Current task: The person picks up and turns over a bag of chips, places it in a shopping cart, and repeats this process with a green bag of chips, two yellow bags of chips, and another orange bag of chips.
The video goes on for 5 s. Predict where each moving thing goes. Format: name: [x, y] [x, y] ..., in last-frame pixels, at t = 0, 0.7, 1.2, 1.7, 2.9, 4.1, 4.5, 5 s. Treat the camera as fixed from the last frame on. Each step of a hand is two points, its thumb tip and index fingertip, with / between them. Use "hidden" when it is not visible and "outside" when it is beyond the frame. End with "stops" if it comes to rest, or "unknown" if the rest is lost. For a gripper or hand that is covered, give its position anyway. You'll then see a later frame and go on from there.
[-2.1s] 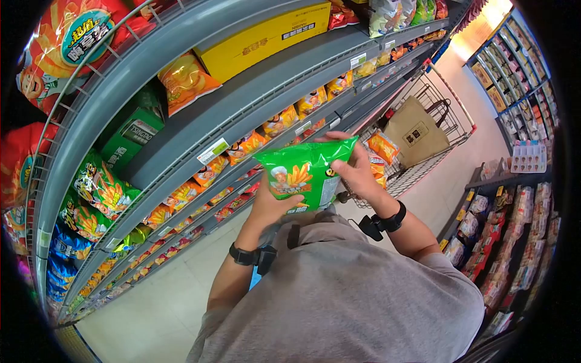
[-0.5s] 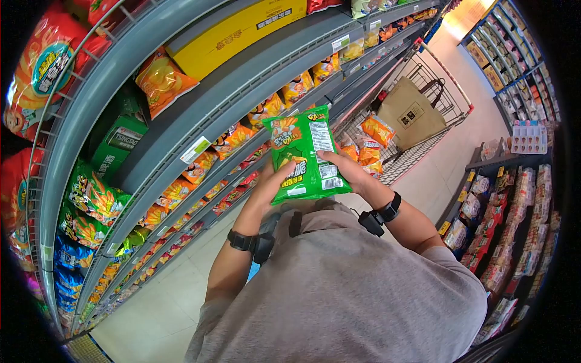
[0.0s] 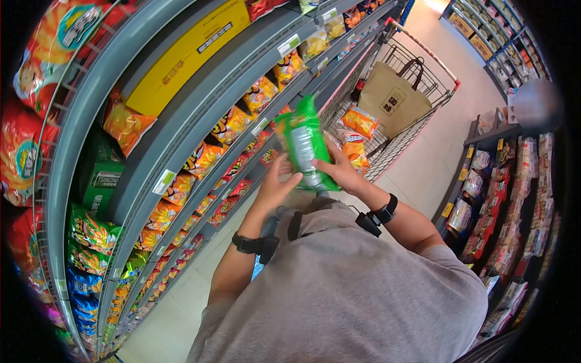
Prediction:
green bag of chips: [306, 148] [335, 160] [343, 147] hidden hidden [339, 133] stops
green bag of chips: [93, 231] [93, 231] [93, 231] [93, 231] [163, 258] [173, 225] [167, 251] [178, 251]
left hand: [300, 176]/[287, 154] [343, 157]/[336, 158] [304, 164]/[302, 157] [119, 257]/[111, 252] [160, 280]/[141, 263] [187, 255]/[165, 233] [179, 264]/[174, 237] [196, 256]/[178, 235]
right hand: [314, 161]/[317, 138] [359, 157]/[356, 153] [347, 157]/[349, 139] [154, 238]/[141, 219] [171, 266]/[154, 245] [196, 245]/[182, 210] [184, 244]/[171, 208] [185, 242]/[178, 224]

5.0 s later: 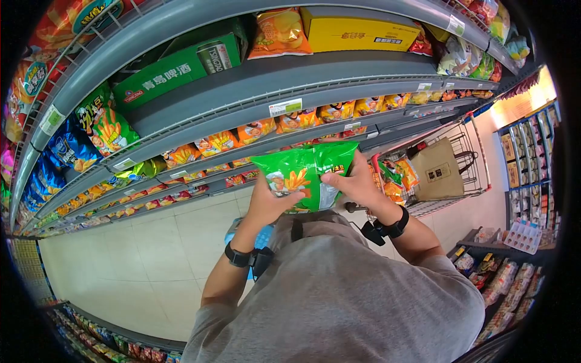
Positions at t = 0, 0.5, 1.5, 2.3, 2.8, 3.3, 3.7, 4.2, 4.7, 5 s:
green bag of chips: [305, 177] [307, 181] [327, 178] [369, 180] [381, 194] [382, 189] [393, 173] stops
green bag of chips: [105, 122] [105, 122] [105, 122] [105, 122] [105, 122] [105, 122] [105, 122] [105, 122] [101, 120] [126, 139]
left hand: [303, 195]/[285, 164] [303, 194]/[289, 170] [329, 175]/[327, 167] [399, 189]/[392, 169] [415, 189]/[409, 188] [392, 194]/[384, 182] [281, 173]/[274, 164] [100, 149]/[87, 143] [103, 143]/[80, 140] [134, 183]/[99, 163]
right hand: [325, 172]/[326, 151] [341, 160]/[338, 159] [353, 168]/[342, 167] [409, 181]/[410, 172] [419, 199]/[412, 198] [409, 205]/[414, 192] [347, 177]/[345, 152] [114, 140]/[120, 114] [98, 147]/[103, 114] [140, 159]/[119, 129]

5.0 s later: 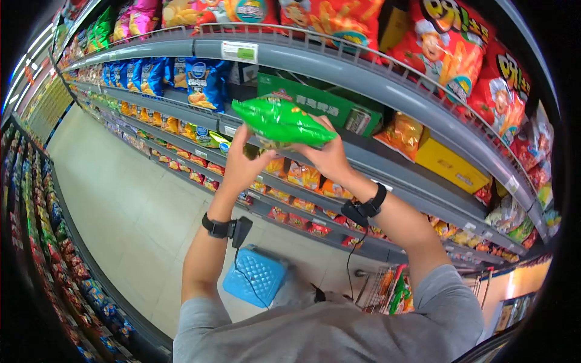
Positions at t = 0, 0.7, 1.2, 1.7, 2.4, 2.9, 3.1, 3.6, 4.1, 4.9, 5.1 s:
green bag of chips: [283, 123] [406, 280] [418, 301] [413, 297] [417, 299] [416, 300] [415, 299] [409, 296] [405, 295] [406, 283] [399, 293]
left hand: [274, 154]/[257, 118] [412, 280]/[413, 265] [438, 301]/[439, 288] [429, 287]/[426, 277] [429, 306]/[430, 292] [429, 312]/[434, 291] [435, 306]/[437, 289] [432, 298]/[427, 287] [430, 293]/[425, 289] [429, 292]/[426, 284] [423, 293]/[416, 293]
right hand: [297, 145]/[301, 116] [415, 300]/[424, 277] [434, 307]/[429, 301] [434, 301]/[428, 296] [448, 308]/[453, 293] [446, 303]/[447, 297] [438, 308]/[441, 296] [440, 300]/[432, 295] [434, 301]/[423, 298] [429, 309]/[433, 295] [428, 306]/[421, 301]

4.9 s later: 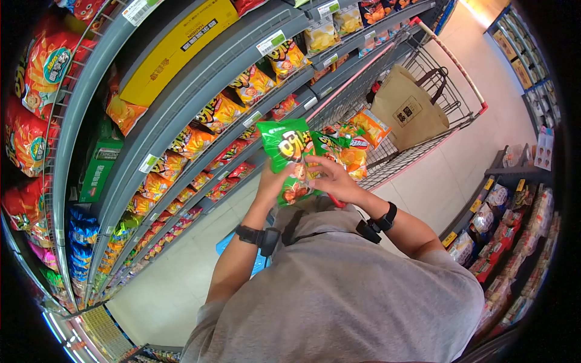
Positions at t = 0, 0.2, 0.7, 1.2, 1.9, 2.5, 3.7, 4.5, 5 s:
green bag of chips: [290, 162] [307, 168] [336, 166] [337, 163] [352, 154] [348, 161] stops
shopping cart with red trim: [395, 116] [395, 116] [395, 116] [395, 116] [395, 116] [389, 119] [373, 137] [369, 144] [361, 148]
blue plastic stool: [234, 251] [234, 251] [234, 251] [234, 251] [234, 251] [234, 251] [243, 235] [253, 209] hidden
left hand: [293, 163]/[289, 154] [296, 166]/[302, 165] [324, 179]/[320, 173] [296, 177]/[294, 168] [227, 244]/[227, 243] [226, 242]/[223, 248] [231, 242]/[228, 238] [258, 207]/[263, 212] [212, 217]/[215, 219]
right hand: [312, 183]/[309, 157] [324, 169]/[321, 164] [343, 180]/[340, 175] [335, 176]/[336, 171] [336, 174]/[339, 166] [296, 166]/[297, 153] [293, 158]/[296, 154] [296, 180]/[296, 177] [284, 183]/[282, 178]

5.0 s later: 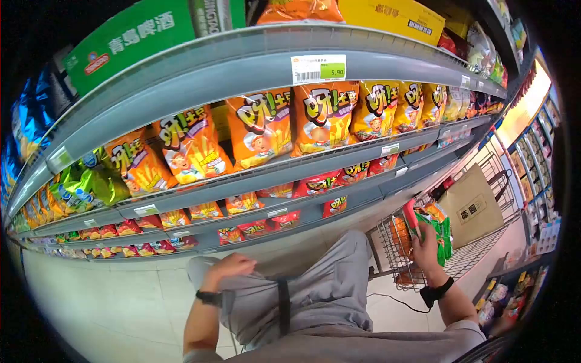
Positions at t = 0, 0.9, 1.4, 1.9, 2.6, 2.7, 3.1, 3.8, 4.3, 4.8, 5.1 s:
orange bag of chips: [261, 127] [261, 127] [261, 127] [260, 123] [260, 127] [263, 126] [283, 154] [326, 202] [305, 212] [301, 229] [299, 225]
left hand: [254, 263]/[251, 268] [239, 306]/[231, 309] [246, 337]/[244, 338] [247, 113]/[220, 99] [246, 130]/[241, 122] [247, 135]/[241, 127] [249, 171]/[243, 161] [338, 212]/[318, 178] [303, 228]/[285, 199] [302, 254]/[277, 212] [296, 242]/[274, 205]
right hand: [420, 235]/[422, 227] [356, 264]/[363, 262] [354, 282]/[362, 279] [277, 130]/[293, 103] [283, 143]/[289, 114] [286, 137]/[291, 110] [311, 184]/[299, 139] [348, 200]/[338, 185] [338, 228]/[318, 202] [328, 241]/[315, 212] [332, 227]/[314, 209]

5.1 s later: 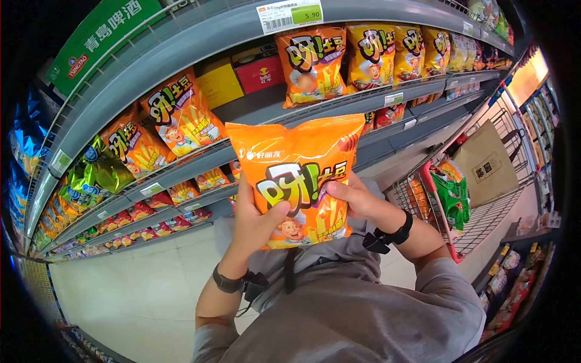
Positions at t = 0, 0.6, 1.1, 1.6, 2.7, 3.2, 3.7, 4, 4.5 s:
orange bag of chips: [296, 183] [248, 166] [276, 186] [282, 198] [284, 171] [303, 145] [341, 131] [399, 132] [460, 182]
left hand: [288, 202]/[264, 164] [263, 196]/[239, 167] [270, 215]/[245, 164] [281, 216]/[263, 178] [256, 162]/[252, 145] [271, 203]/[268, 170] [283, 179]/[268, 136] [420, 187]/[396, 124] [460, 167]/[455, 166]
right hand: [327, 183]/[308, 165] [300, 224]/[285, 175] [303, 200]/[296, 160] [318, 186]/[307, 168] [302, 177]/[292, 161] [331, 130]/[309, 132] [369, 130]/[355, 117] [443, 174]/[439, 141] [479, 201]/[479, 192]

